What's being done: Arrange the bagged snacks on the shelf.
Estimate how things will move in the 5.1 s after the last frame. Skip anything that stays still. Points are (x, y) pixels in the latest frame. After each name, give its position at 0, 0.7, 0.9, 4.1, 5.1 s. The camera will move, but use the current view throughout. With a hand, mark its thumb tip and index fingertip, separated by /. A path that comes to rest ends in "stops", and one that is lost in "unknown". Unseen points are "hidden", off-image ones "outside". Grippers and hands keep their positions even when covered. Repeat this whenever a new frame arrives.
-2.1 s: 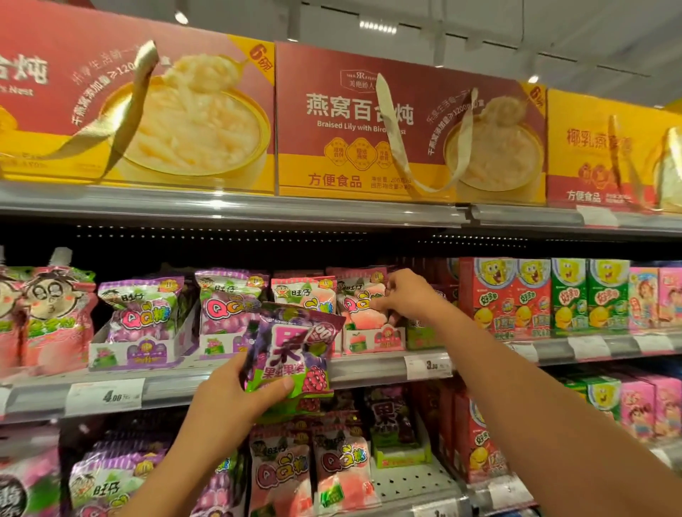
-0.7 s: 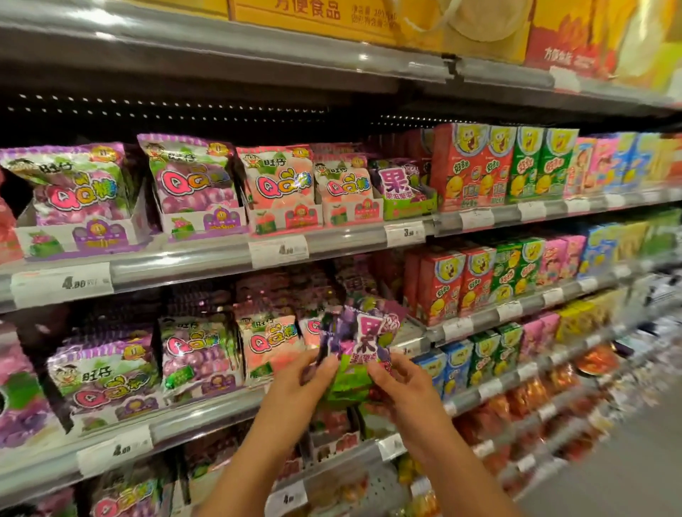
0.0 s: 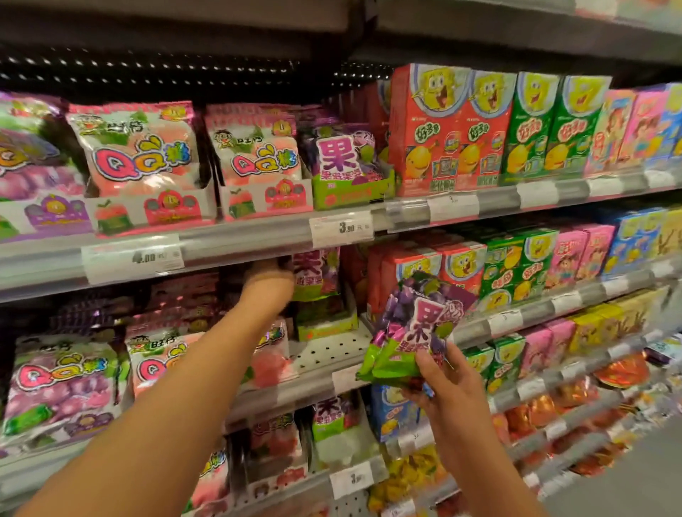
purple and green grape candy bags: (416, 330) (423, 331) (421, 336) (320, 305) (319, 303)
left hand: (284, 274)/(282, 279) (314, 277)/(311, 284) (316, 282)/(297, 282) (295, 248)/(299, 248) (302, 263)/(298, 249)
right hand: (418, 357)/(423, 336) (428, 354)/(421, 340) (424, 355)/(424, 346) (337, 314)/(350, 298) (342, 308)/(344, 284)

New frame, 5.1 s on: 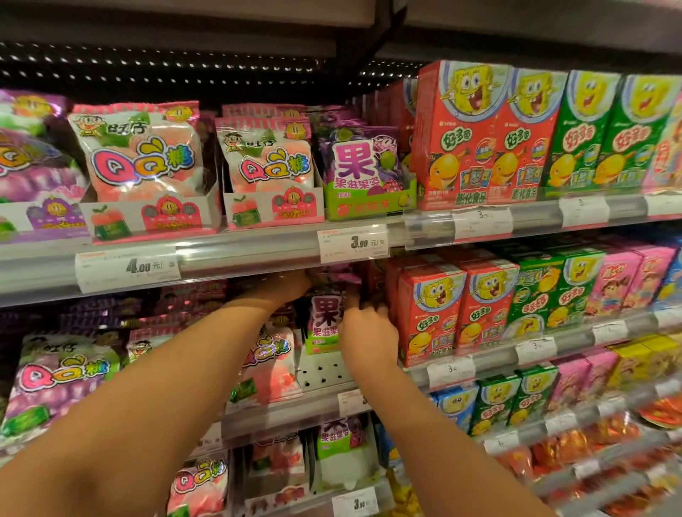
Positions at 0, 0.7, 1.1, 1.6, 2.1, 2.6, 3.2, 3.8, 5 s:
purple and green grape candy bags: (329, 317) (333, 316) (332, 318) (328, 332) (329, 324) (327, 319) (328, 316) stops
left hand: (315, 272)/(312, 256) (316, 326)/(327, 299) (319, 330)/(332, 288) (343, 279)/(341, 275) (339, 280)/(338, 265) (309, 282)/(308, 275) (306, 278)/(309, 283) (249, 266)/(247, 241) (289, 219)/(272, 198)
right hand: (353, 322)/(358, 297) (341, 328)/(350, 298) (340, 319)/(357, 310) (351, 320)/(354, 316) (350, 324)/(352, 319) (337, 304)/(352, 290) (341, 304)/(346, 287) (314, 199)/(308, 201) (296, 127)/(286, 132)

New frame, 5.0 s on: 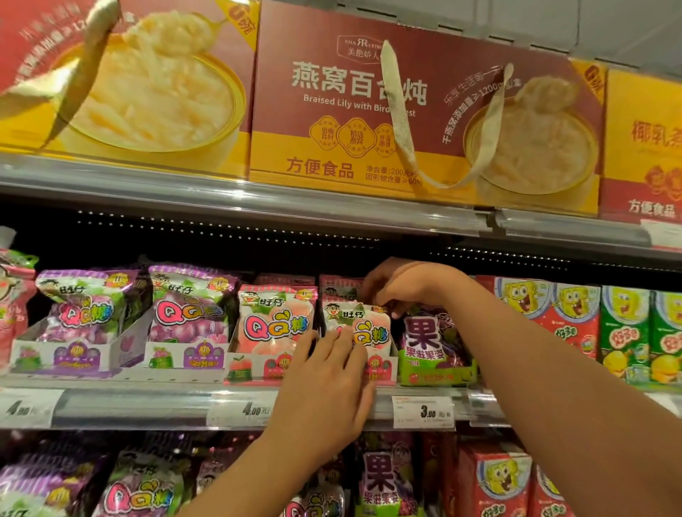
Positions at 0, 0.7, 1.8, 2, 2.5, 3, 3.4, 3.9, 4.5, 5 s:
left hand: (370, 383)/(355, 358) (376, 379)/(355, 349) (112, 441)/(110, 391) (28, 436)/(32, 389) outside outside outside outside outside outside
right hand: (376, 300)/(367, 302) (361, 299)/(359, 295) (228, 472)/(232, 416) (207, 476)/(225, 409) (169, 480)/(217, 408) outside outside/(3, 419) outside/(13, 419) outside outside

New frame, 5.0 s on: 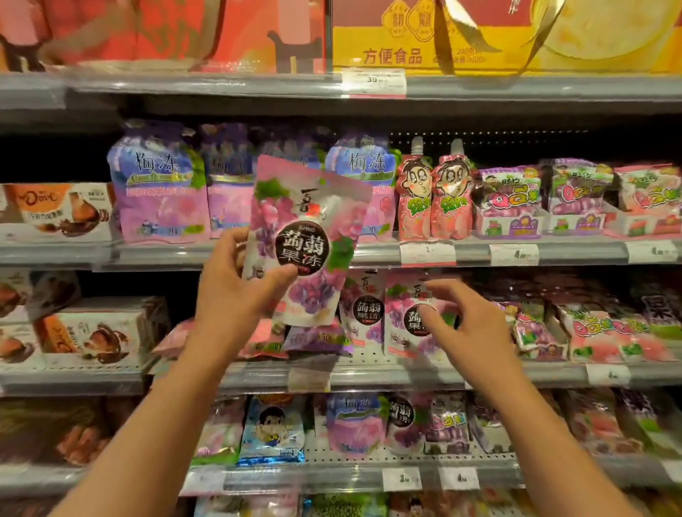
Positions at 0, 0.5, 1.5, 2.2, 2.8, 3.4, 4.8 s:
pink grape konjac jelly pouch: (305, 242) (389, 387) (498, 490) (477, 489) (369, 429) stops
blue and purple plum jelly pouch: (357, 423) (357, 423) (357, 423) (349, 431) (289, 470) (298, 454) (260, 165)
left hand: (293, 267)/(264, 241) (383, 414)/(353, 379) (338, 419)/(326, 407) (328, 416)/(329, 417) (264, 448)/(267, 443) (273, 430)/(274, 426) (228, 274)/(224, 257)
right hand: (420, 307)/(423, 285) (412, 395)/(418, 364) (509, 474)/(510, 466) (484, 472)/(482, 464) (383, 420)/(383, 413) (377, 429)/(377, 418) (287, 143)/(284, 160)

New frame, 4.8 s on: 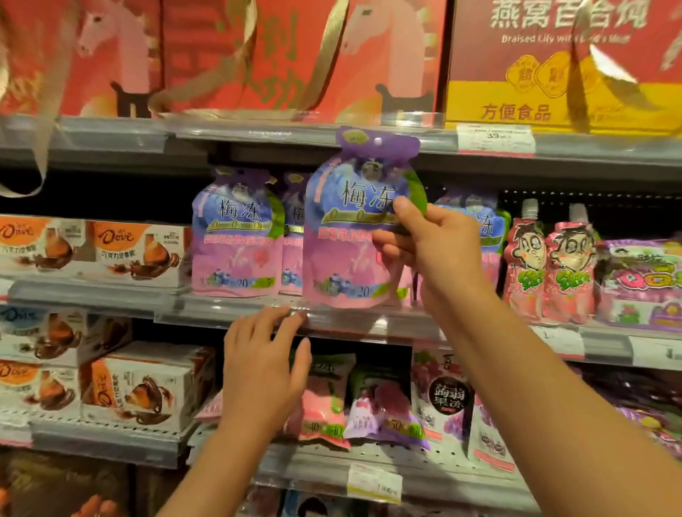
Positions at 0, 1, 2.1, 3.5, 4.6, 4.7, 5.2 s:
blue and purple plum jelly pouch: (360, 222) (314, 231) (307, 277) stops
blue candy bag with cartoon boy: (317, 505) (317, 505) (317, 505) (317, 505) (317, 505) (317, 505) outside
left hand: (301, 341)/(296, 319) (302, 340)/(299, 319) (312, 393)/(308, 363) outside outside outside outside
right hand: (396, 201)/(389, 218) (344, 224)/(334, 242) (464, 399)/(460, 405) outside outside outside outside

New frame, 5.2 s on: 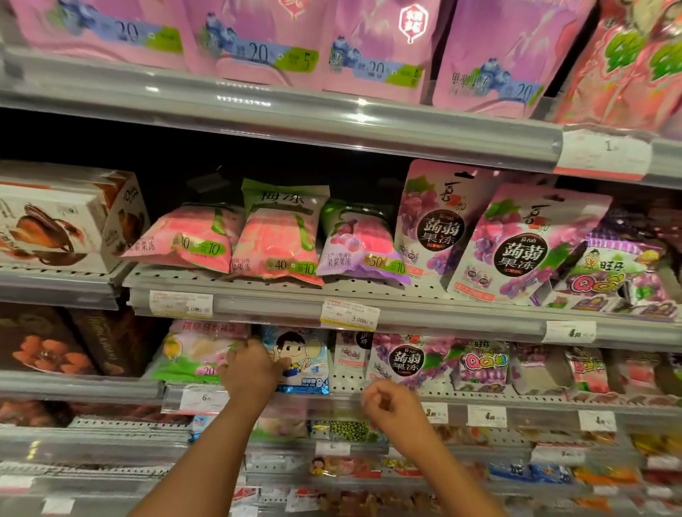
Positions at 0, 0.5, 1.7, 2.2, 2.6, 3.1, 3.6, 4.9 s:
blue candy bag with cartoon boy: (295, 358) (274, 370) outside outside outside (308, 462) (275, 416) (272, 424)
pink and green peach plum jelly bag: (281, 424) hidden (275, 426) (279, 425) (218, 466) outside outside (312, 504)
left hand: (289, 358)/(258, 354) (274, 375)/(256, 373) (265, 433)/(250, 426) (251, 420)/(250, 427) (188, 506)/outside outside outside (217, 447)/(226, 441)
right hand: (363, 399)/(362, 410) (322, 398)/(323, 398) outside outside outside (323, 479)/(326, 459) (289, 413)/(305, 408) outside/(321, 505)

